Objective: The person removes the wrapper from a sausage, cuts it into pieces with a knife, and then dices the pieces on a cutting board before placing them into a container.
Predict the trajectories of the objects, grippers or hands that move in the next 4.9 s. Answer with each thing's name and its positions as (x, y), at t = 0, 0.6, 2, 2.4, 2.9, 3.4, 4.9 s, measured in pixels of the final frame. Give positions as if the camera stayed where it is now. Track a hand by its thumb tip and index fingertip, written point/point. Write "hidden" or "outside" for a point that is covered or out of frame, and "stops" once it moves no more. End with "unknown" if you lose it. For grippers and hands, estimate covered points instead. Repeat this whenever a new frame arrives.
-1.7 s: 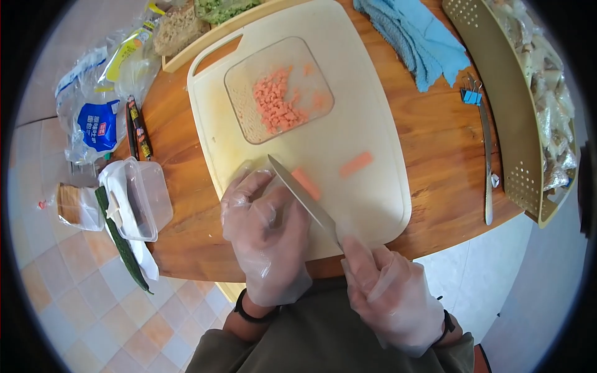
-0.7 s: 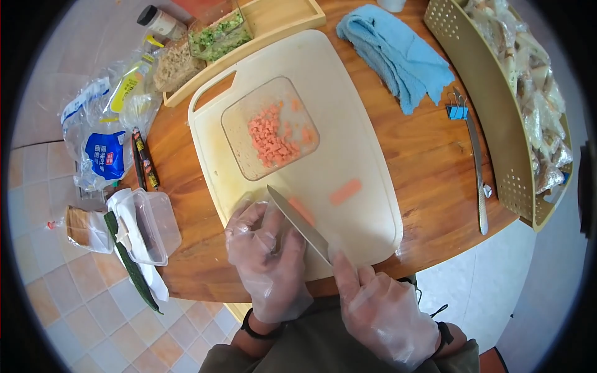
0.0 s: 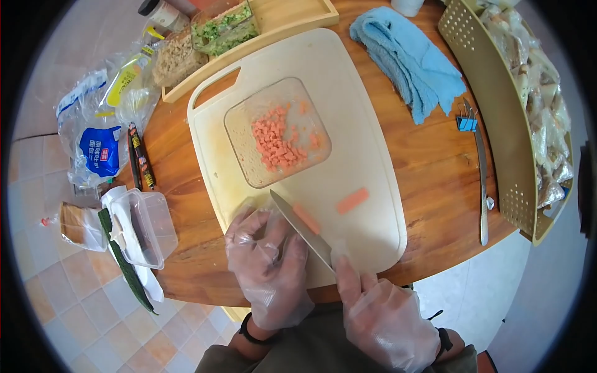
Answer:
kitchen knife: (319, 246) (322, 236) (324, 268) (328, 266) (324, 272) (347, 248) (334, 299)
pink sausage block: hidden (303, 219) (298, 245) (297, 244) (294, 249) hidden (288, 237)
thin pink sausage slice: (307, 218) (307, 218) hidden hidden hidden (334, 229) (307, 307)
left hand: (298, 238)/(289, 217) (298, 236)/(288, 216) (298, 251)/(262, 211) (300, 256)/(262, 217) (296, 254)/(273, 216) (272, 245)/(269, 221) (363, 319)/(312, 286)
right hand: (366, 294)/(339, 251) (358, 285)/(342, 243) (342, 313)/(339, 278) (345, 310)/(341, 279) (343, 314)/(337, 284) (368, 293)/(361, 268) (379, 338)/(358, 307)

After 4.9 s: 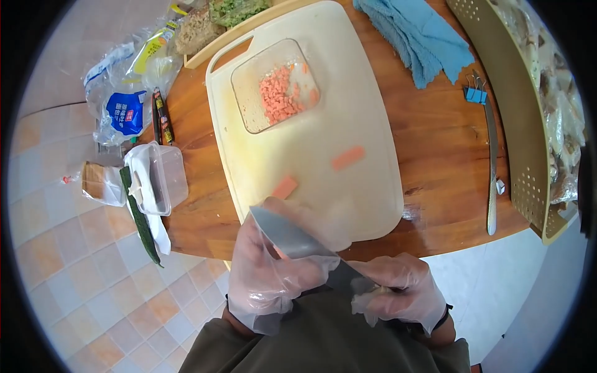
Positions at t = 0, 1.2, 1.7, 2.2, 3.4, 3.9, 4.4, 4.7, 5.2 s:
kitchen knife: (317, 256) (353, 231) (332, 250) (312, 253) (323, 218) (319, 207) stops
pink sausage block: (284, 189) (284, 189) (284, 189) (279, 186) (299, 186) stops
thin pink sausage slice: (282, 252) (344, 150) stops
left hand: (329, 271)/(286, 227) (207, 208)/(211, 198) (229, 226)/(233, 223) (257, 205)/(267, 186) (285, 209)/(283, 193) (289, 210)/(275, 191) (289, 204)/(277, 184) stops
right hand: (358, 309)/(340, 269) (365, 280)/(363, 235) (329, 287)/(344, 243) (309, 278)/(324, 241) (333, 263)/(336, 226) (333, 261)/(332, 219) (333, 260)/(331, 220) (335, 264)/(330, 226) (334, 262)/(327, 220)

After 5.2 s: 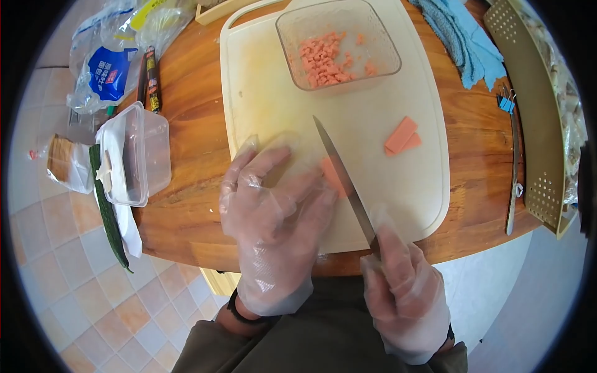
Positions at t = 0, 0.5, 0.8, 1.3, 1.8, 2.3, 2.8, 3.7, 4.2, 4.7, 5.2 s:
kitchen knife: (356, 200) (354, 215) (327, 207) (330, 205) (336, 203) (352, 214) (338, 203) (331, 195) (363, 207) (348, 228) (389, 212)
pink sausage block: (333, 177) (330, 178) hidden hidden hidden (328, 176) hidden hidden (344, 180) (327, 202) (308, 172)
thin pink sausage slice: hidden hidden (334, 178) (334, 178) (334, 178) (334, 178) (334, 178) (334, 178) (345, 176) (354, 175) (363, 174)
left hand: (324, 196)/(315, 171) (325, 200)/(323, 173) (316, 201)/(314, 178) (314, 201)/(312, 178) (317, 200)/(314, 177) (327, 194)/(325, 174) (315, 201)/(319, 182) (324, 204)/(322, 191) (297, 219)/(274, 167) (328, 195)/(265, 137) (291, 189)/(291, 152)
right hand: (373, 271)/(378, 218) (361, 271)/(368, 219) (355, 284)/(349, 229) (358, 280)/(350, 226) (364, 273)/(356, 222) (360, 269)/(365, 222) (389, 261)/(368, 216) (367, 264)/(366, 214) (369, 266)/(385, 211) (360, 291)/(373, 242) (412, 269)/(398, 224)

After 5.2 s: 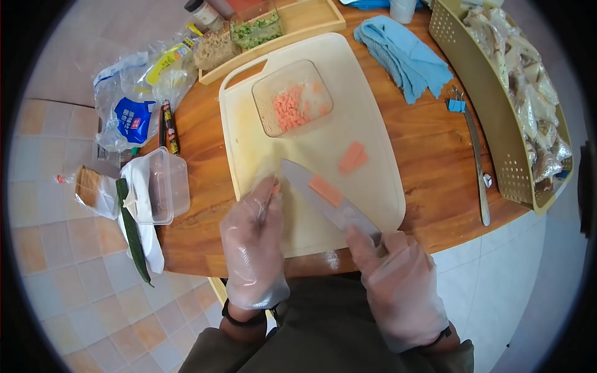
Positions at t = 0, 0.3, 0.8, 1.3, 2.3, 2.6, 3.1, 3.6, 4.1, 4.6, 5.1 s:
kitchen knife: (349, 216) (346, 223) (327, 257) (347, 253) (397, 213) (410, 213) (347, 236) (333, 230) (316, 227) stops
pink sausage block: (276, 189) (297, 191) (297, 191) (297, 191) (297, 191) (297, 191) (297, 191) (292, 198) (284, 197) (286, 193) (289, 203)
thin pink sausage slice: (326, 190) (330, 202) hidden hidden (315, 194) (338, 149) stops
left hand: (273, 205)/(270, 179) (252, 206)/(240, 173) (305, 228)/(293, 188) (370, 218)/(334, 184) (347, 204)/(326, 172) (332, 201)/(324, 150) (252, 202)/(251, 204) (283, 212)/(284, 199) (281, 213)/(278, 198) (287, 214)/(276, 178) (286, 218)/(276, 189)
right hand: (379, 263)/(355, 224) (361, 269)/(360, 232) (345, 292)/(327, 263) (370, 295)/(350, 280) (400, 253)/(382, 231) (412, 246)/(401, 216) (359, 279)/(354, 241) (338, 275)/(345, 234) (327, 272)/(328, 231) stops

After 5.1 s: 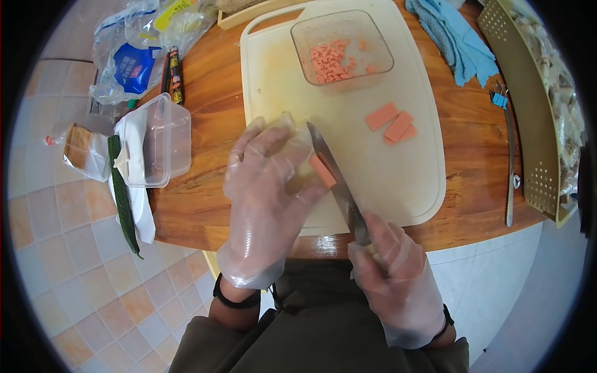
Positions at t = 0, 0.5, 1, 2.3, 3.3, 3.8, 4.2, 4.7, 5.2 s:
kitchen knife: (346, 203) (345, 205) (350, 211) (356, 207) (342, 203) (344, 201) (344, 204) (342, 203) (328, 202)
pink sausage block: (323, 171) (329, 184) (333, 192) (329, 177) (320, 179) (323, 179) (321, 180) stops
left hand: (309, 189)/(305, 152) (310, 196)/(315, 169) (317, 199)/(328, 181) (301, 191)/(301, 170) (313, 183)/(288, 164) (322, 180)/(295, 164) (316, 182)/(294, 166) (317, 183)/(298, 169) (313, 187)/(296, 171)
right hand: (356, 254)/(362, 210) (352, 250)/(358, 204) (356, 259)/(364, 204) (366, 258)/(370, 213) (358, 261)/(359, 213) (360, 263)/(361, 210) (360, 266)/(361, 213) (352, 264)/(363, 214) (345, 261)/(351, 224)

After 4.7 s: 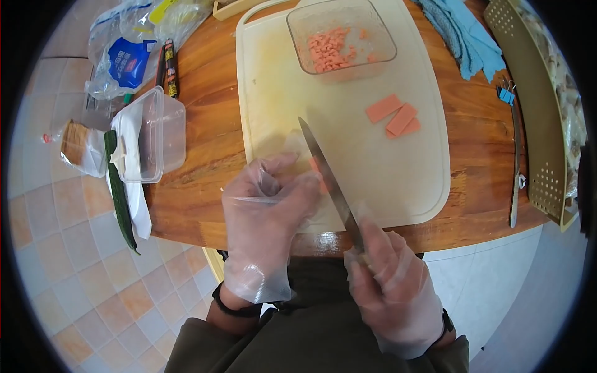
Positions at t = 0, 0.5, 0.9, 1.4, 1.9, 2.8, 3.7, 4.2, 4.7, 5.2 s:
kitchen knife: (340, 200) (326, 198) (336, 203) (336, 200) (329, 199) (342, 184) (367, 199) (423, 176) (372, 232) (408, 227)
pink sausage block: (318, 175) (314, 176) (318, 176) (319, 172) (313, 174) (329, 151) (335, 147) (349, 131) stops
thin pink sausage slice: hidden (323, 173) (323, 173) (323, 173) (323, 173) hidden hidden hidden (316, 199) (311, 172)
left hand: (314, 178)/(295, 164) (310, 183)/(292, 165) (312, 181)/(295, 164) (317, 175)/(304, 166) (312, 179)/(309, 170) (304, 171)/(298, 165) (344, 159)/(303, 112) (329, 140)/(299, 93) (344, 222)/(328, 148) (317, 200)/(289, 143)
right hand: (349, 264)/(362, 213) (342, 260)/(349, 222) (346, 261)/(348, 219) (348, 256)/(354, 206) (345, 255)/(351, 211) (350, 255)/(357, 204) (366, 260)/(375, 208) (424, 238)/(440, 186) (384, 285)/(376, 238) (395, 274)/(403, 228)

